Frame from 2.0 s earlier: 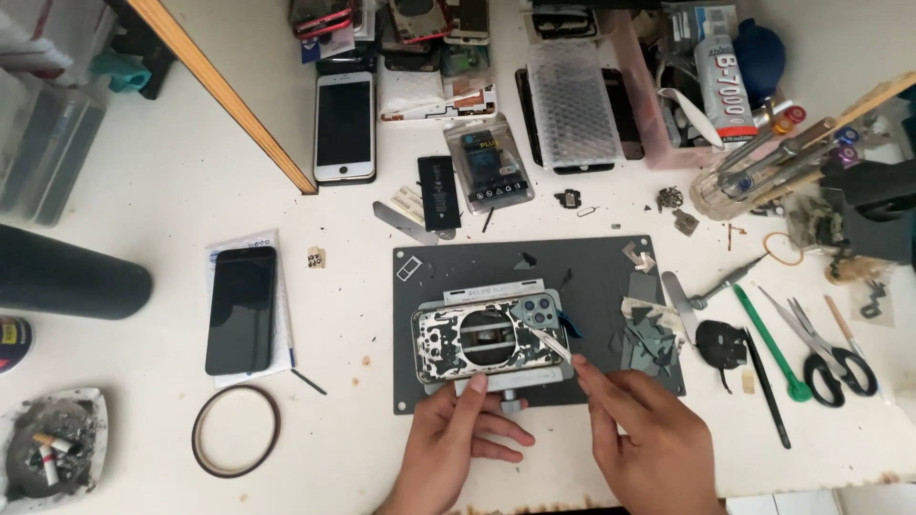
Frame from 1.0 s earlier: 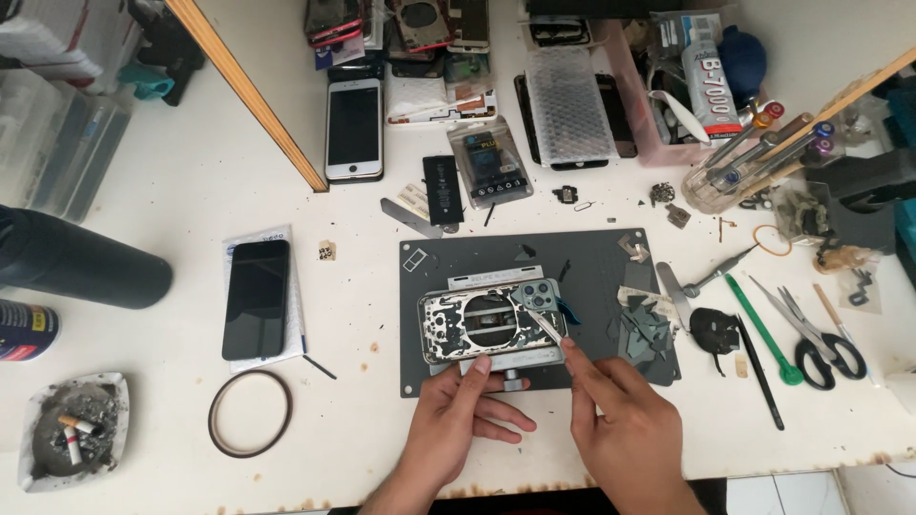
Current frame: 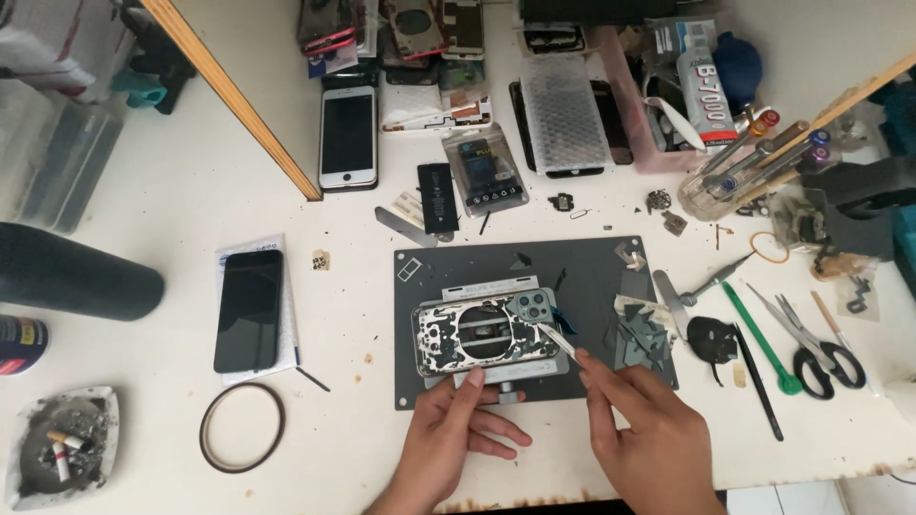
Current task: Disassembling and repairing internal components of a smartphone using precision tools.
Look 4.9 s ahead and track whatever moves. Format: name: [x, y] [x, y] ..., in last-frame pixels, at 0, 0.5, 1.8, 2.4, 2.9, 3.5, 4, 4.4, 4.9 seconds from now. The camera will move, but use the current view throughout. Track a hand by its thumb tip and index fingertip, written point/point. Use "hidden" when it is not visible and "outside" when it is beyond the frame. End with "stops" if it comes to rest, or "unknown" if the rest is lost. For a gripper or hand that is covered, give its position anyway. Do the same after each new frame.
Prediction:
metal scalpel: [568, 349] [589, 324] [579, 343] stops
left hand: [482, 366]/[503, 396] [472, 377]/[499, 390] [490, 365]/[522, 400] [492, 365]/[521, 406] [493, 369]/[520, 402] [494, 369]/[522, 401] [493, 369]/[524, 402] [495, 370]/[527, 406] [494, 369]/[525, 396]
right hand: [594, 381]/[581, 355] [612, 351]/[597, 330] [601, 371]/[590, 345] [600, 373]/[587, 348] [600, 376]/[586, 353] [603, 377]/[587, 356] [595, 376]/[581, 352] stops

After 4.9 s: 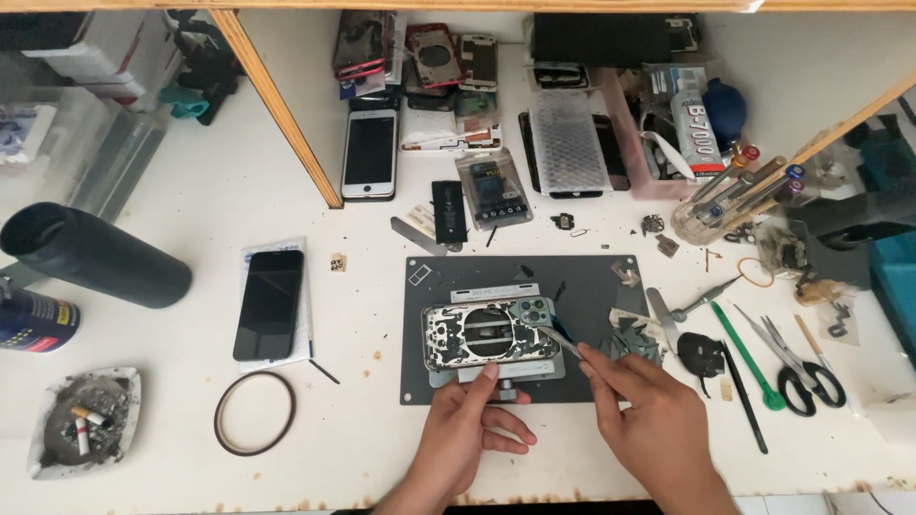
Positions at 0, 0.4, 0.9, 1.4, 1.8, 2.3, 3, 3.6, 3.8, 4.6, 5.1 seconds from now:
metal scalpel: [571, 346] [568, 345] [568, 346] [572, 343] [570, 342] [568, 338] [558, 336] [608, 347] [593, 355] [605, 267] [610, 255]
phone housing in metal clamp: [490, 332] [491, 331] [490, 331] [490, 330] [490, 329] [490, 328] [491, 330] [497, 327] [491, 331] [521, 344] [527, 344]
left hand: [495, 361]/[523, 391] [496, 362]/[521, 396] [495, 361]/[520, 395] [493, 363]/[510, 389] [488, 375]/[495, 378] [477, 375]/[485, 381] [478, 377]/[485, 382] [446, 317]/[442, 325] [482, 275]/[459, 294] [483, 319]/[487, 332] [457, 332]/[470, 341]
right hand: [592, 371]/[580, 347] [597, 372]/[580, 350] [594, 367]/[580, 349] [595, 363]/[584, 345] [593, 364]/[583, 345] [590, 362]/[579, 342] [580, 358]/[570, 340] [565, 384]/[580, 392] [544, 376]/[578, 390] [570, 298]/[594, 309] [576, 291]/[598, 300]

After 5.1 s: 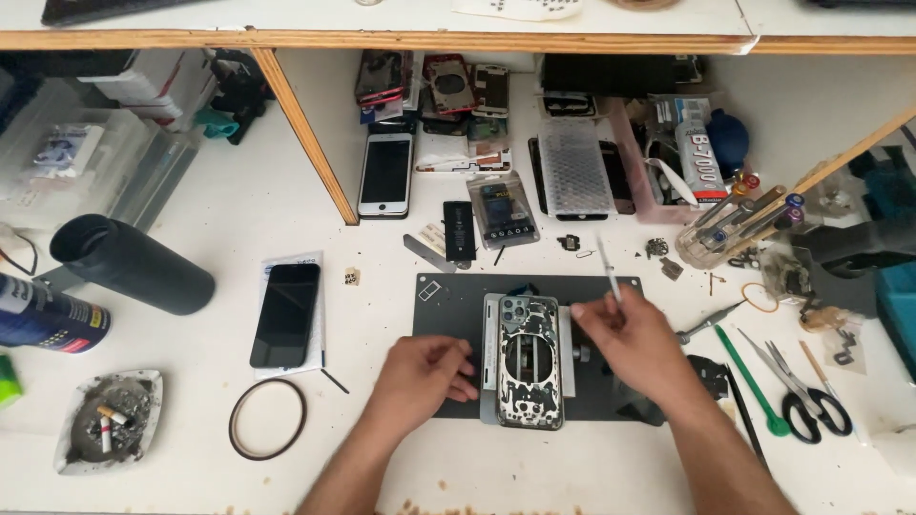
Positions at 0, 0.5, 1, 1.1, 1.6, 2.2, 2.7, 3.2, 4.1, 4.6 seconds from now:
metal scalpel: [611, 276] [809, 359] [672, 357] [634, 358] [563, 333] [558, 331] [574, 337] [561, 326] stops
left hand: [463, 346]/[475, 356] [630, 404]/[636, 409] [480, 355]/[474, 347] [472, 352]/[470, 345] [492, 352]/[492, 335] stops
right hand: [578, 309]/[600, 319] [735, 363]/[769, 397] [685, 384]/[664, 367] [649, 384]/[638, 351] [588, 348]/[575, 334] [585, 342]/[570, 330] [601, 346]/[583, 335] [583, 338]/[569, 324] stops

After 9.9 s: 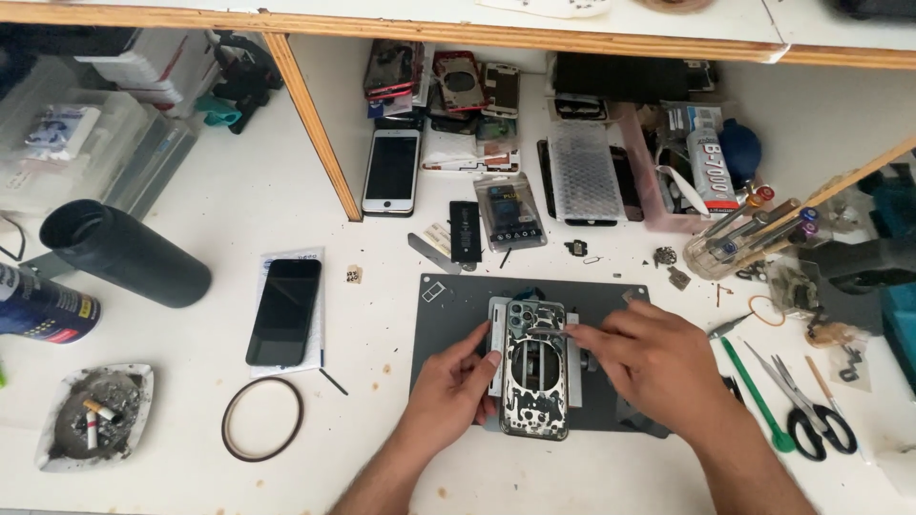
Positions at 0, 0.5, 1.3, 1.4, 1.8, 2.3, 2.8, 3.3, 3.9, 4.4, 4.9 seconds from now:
metal scalpel: [560, 332] [566, 329] [563, 334] [562, 336] [574, 340] [568, 340] [569, 337] [574, 341] [639, 369] [650, 384] [660, 397]
left hand: [496, 356]/[489, 322] [496, 356]/[488, 321] [495, 356]/[488, 321] [495, 355]/[489, 321] [496, 356]/[489, 321] [494, 355]/[492, 325] [496, 357]/[493, 325] [495, 356]/[492, 325] [465, 350]/[468, 340] unknown
right hand: [590, 336]/[568, 334] [590, 344]/[577, 330] [586, 349]/[574, 334] [585, 350]/[574, 332] [594, 353]/[587, 339] [591, 352]/[583, 339] [588, 345]/[580, 338] [591, 350]/[583, 339] [646, 378]/[645, 372] unknown

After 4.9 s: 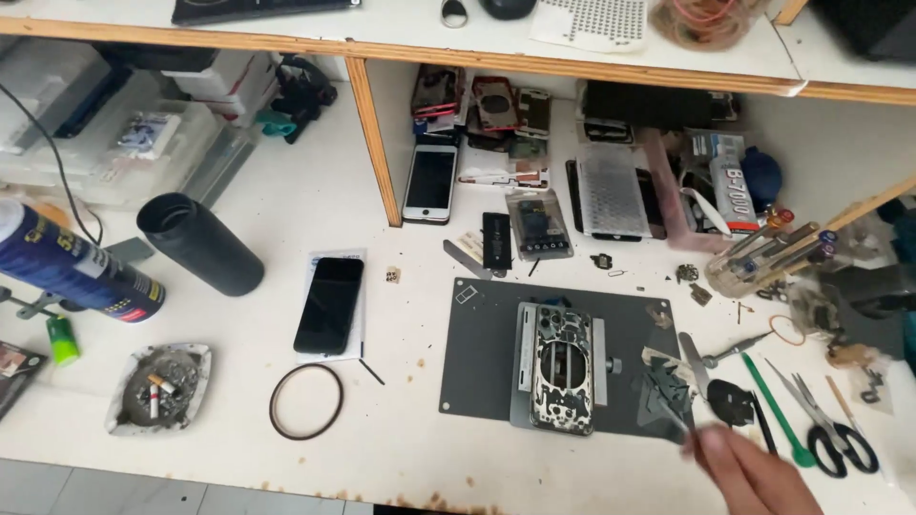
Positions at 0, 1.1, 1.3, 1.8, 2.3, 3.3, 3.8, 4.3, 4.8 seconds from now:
metal scalpel: [676, 416] [588, 347] [587, 348] [584, 338] [562, 333] [691, 367] [708, 378] [597, 361] [586, 348]
left hand: [519, 484]/[522, 487] [520, 341]/[529, 328] [521, 342]/[528, 328] [521, 341]/[529, 327] [521, 343]/[521, 324] [515, 339]/[520, 325] [515, 340]/[521, 329] [524, 341]/[524, 313] [522, 343]/[526, 311]
right hand: [705, 435]/[689, 447] [607, 359]/[597, 345] [606, 359]/[596, 345] [604, 350]/[597, 338] [576, 337]/[564, 320] [693, 381]/[693, 372] [689, 395]/[695, 397] [615, 378]/[607, 360] [605, 358]/[594, 344]

